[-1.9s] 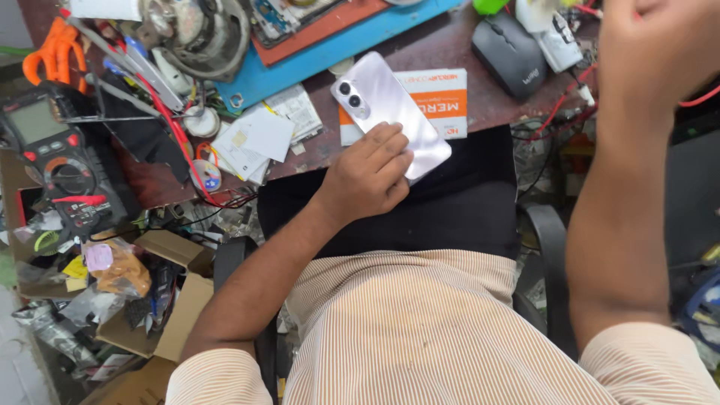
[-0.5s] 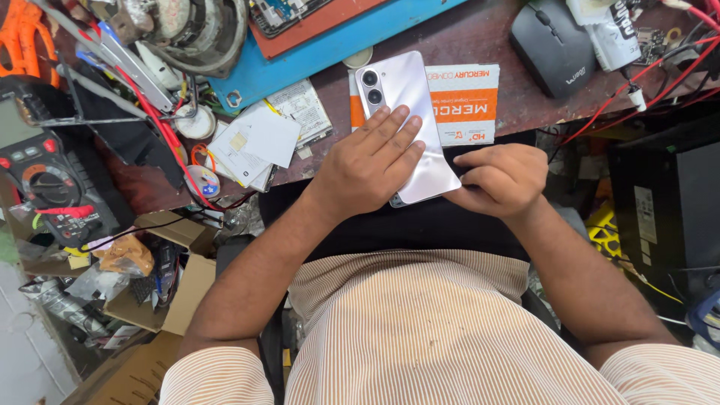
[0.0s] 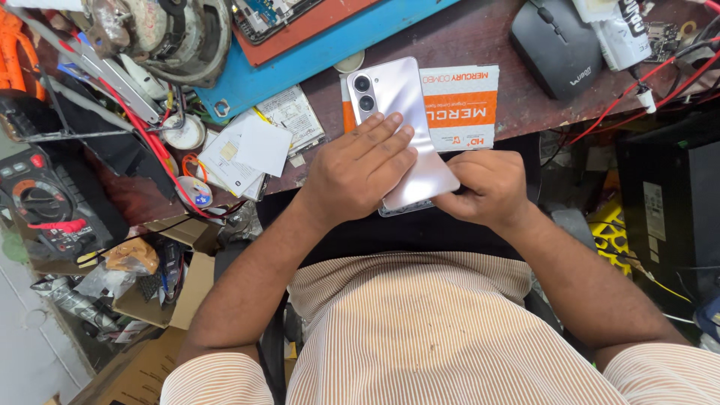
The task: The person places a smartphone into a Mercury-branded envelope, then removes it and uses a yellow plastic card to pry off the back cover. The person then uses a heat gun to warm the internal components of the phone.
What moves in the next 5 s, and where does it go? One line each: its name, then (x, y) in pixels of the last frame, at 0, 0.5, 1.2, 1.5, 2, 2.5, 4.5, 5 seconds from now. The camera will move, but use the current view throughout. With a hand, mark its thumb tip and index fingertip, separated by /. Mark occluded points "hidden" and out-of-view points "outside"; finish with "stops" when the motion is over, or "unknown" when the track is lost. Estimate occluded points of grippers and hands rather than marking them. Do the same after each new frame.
lavender phone back cover: (403, 133) (408, 141) (410, 143) (409, 144) (413, 142) (411, 141) (427, 130) (427, 127)
phone body with exposed internals: (399, 139) (405, 141) (408, 143) (407, 144) (411, 143) (409, 142) (421, 133) (421, 130)
left hand: (406, 161)/(407, 148) (410, 155)/(419, 125) (391, 126)/(398, 89) (402, 139)/(406, 95) (433, 184)/(437, 107) (415, 159)/(414, 89) (386, 130)/(406, 85) (386, 125)/(409, 81)
right hand: (433, 179)/(447, 173) (430, 182)/(431, 160) (433, 186)/(440, 174) (432, 187)/(443, 177) stops

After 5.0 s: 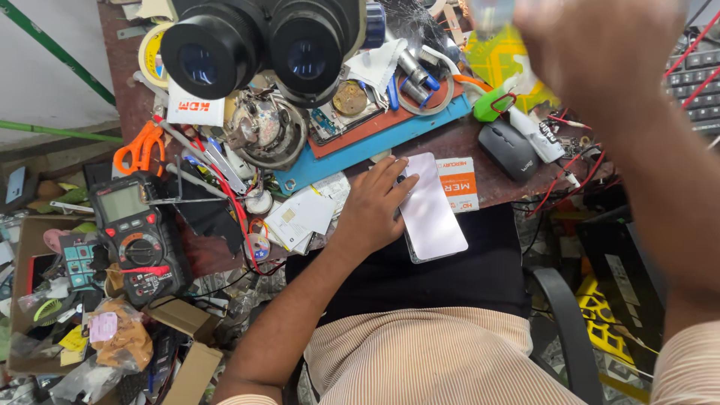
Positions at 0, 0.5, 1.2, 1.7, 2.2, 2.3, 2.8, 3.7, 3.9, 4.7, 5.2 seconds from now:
lavender phone back cover: (430, 208) (436, 222) (440, 219) (440, 221) (439, 222) (439, 223) (425, 216) (428, 211) stops
phone body with exposed internals: (425, 210) (431, 227) (434, 224) (435, 226) (434, 226) (435, 227) (423, 218) stops
smartphone with lit call screen: (493, 16) (430, 138) (368, 118) (360, 120) stops
left hand: (399, 208)/(415, 177) (405, 205)/(414, 176) (415, 209)/(424, 190) (412, 209)/(427, 186) (408, 212)/(423, 187) (410, 212)/(422, 188) (395, 209)/(414, 187) (400, 203)/(414, 183) (401, 204)/(413, 178) (404, 209)/(407, 162) (405, 211)/(406, 160)
right hand: (531, 31)/(536, 41) (462, 195)/(458, 197) (403, 158)/(403, 152) (398, 157)/(405, 154) (383, 167)/(396, 134) (389, 170)/(403, 138) (660, 153)/(693, 147) (456, 213)/(445, 185) (442, 216)/(430, 180) (433, 203)/(425, 191) (433, 206)/(427, 193)

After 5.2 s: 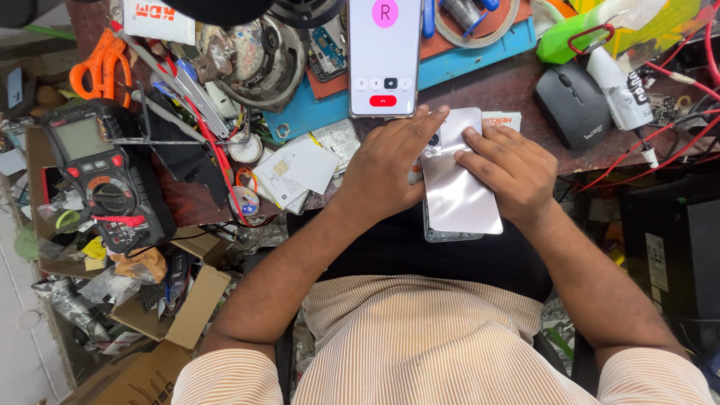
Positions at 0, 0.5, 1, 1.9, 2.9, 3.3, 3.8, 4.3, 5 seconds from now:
lavender phone back cover: (459, 172) (460, 175) (459, 177) (469, 164) (490, 135) stops
phone body with exposed internals: (453, 180) (455, 179) (455, 180) (465, 171) (488, 151) stops
left hand: (431, 168)/(442, 106) (435, 169)/(443, 108) (447, 174)/(443, 107) (453, 194)/(441, 120) (450, 179)/(441, 137) (447, 175)/(441, 140) (452, 176)/(438, 144) (450, 171)/(432, 139) (449, 183)/(429, 134)
right hand: (465, 167)/(462, 150) (466, 165)/(468, 156) (495, 249)/(510, 184) (500, 188)/(488, 182) (484, 152)/(471, 139) (487, 149)/(472, 138) (480, 155)/(470, 143) (463, 160)/(458, 147) (470, 159)/(465, 147)

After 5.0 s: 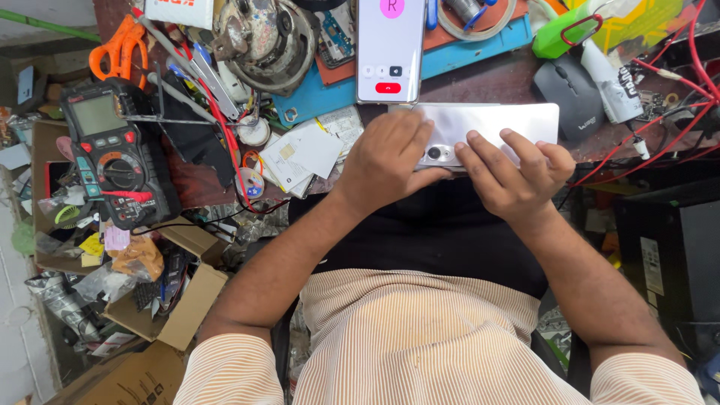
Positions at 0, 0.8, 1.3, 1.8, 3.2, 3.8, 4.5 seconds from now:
lavender phone back cover: (484, 133) (489, 134) (488, 135) (480, 133) (496, 117) outside hidden
phone body with exposed internals: (481, 141) (483, 142) (481, 148) (468, 161) (444, 140) (475, 143) (480, 144)
left hand: (446, 175)/(428, 127) (441, 172)/(422, 126) (442, 170)/(422, 129) (437, 166)/(430, 109) (441, 179)/(430, 128) stops
right hand: (467, 152)/(462, 141) (472, 154)/(466, 149) (468, 153)/(467, 149) (485, 140)/(479, 140) (512, 154)/(514, 115) outside (504, 362)/(494, 354)

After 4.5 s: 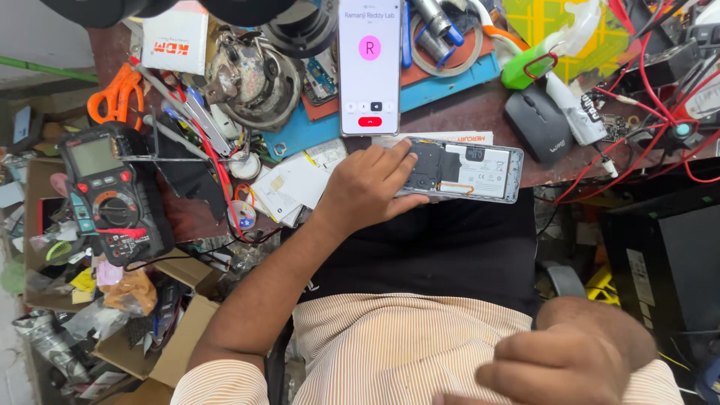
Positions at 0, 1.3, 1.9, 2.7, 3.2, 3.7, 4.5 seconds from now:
gray electric screwdriver: hidden hidden hidden hidden (453, 5) (488, 44) (573, 139)
left hand: (423, 202)/(409, 157) (422, 201)/(408, 156) (423, 200)/(408, 156) (434, 209)/(414, 169) (430, 203)/(419, 168) (431, 201)/(420, 166) (416, 189)/(404, 178)
right hand: (488, 381)/(478, 374) (530, 370)/(538, 361) (535, 381)/(537, 361) (502, 130)/(513, 128) (445, 4)/(477, 4) outside (613, 160)/(651, 108)

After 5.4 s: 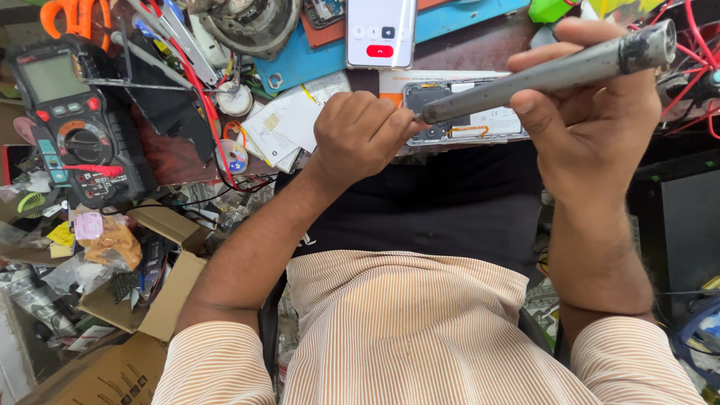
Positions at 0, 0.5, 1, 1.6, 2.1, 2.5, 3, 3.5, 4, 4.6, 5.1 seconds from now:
gray electric screwdriver: (546, 77) (571, 68) (528, 78) (506, 80) (486, 84) (478, 86) (465, 96) (490, 80) (531, 73) (490, 92) (475, 100)
left hand: (428, 121)/(401, 116) (393, 110)/(395, 106) (397, 107)/(399, 107) (409, 105)/(404, 108) (409, 109)/(407, 106) (408, 109)/(407, 105) (397, 108)/(401, 99) (409, 117)/(404, 99) (414, 102)/(405, 99) (402, 100)/(410, 86) (403, 104)/(407, 92)
right hand: (516, 91)/(568, 40) (548, 88)/(587, 46) (506, 95)/(544, 59) (478, 98)/(513, 59) (449, 104)/(482, 68) (440, 105)/(474, 78) (430, 114)/(454, 84) (473, 86)/(507, 51) (517, 76)/(554, 46) (454, 110)/(504, 70) (441, 124)/(477, 79)

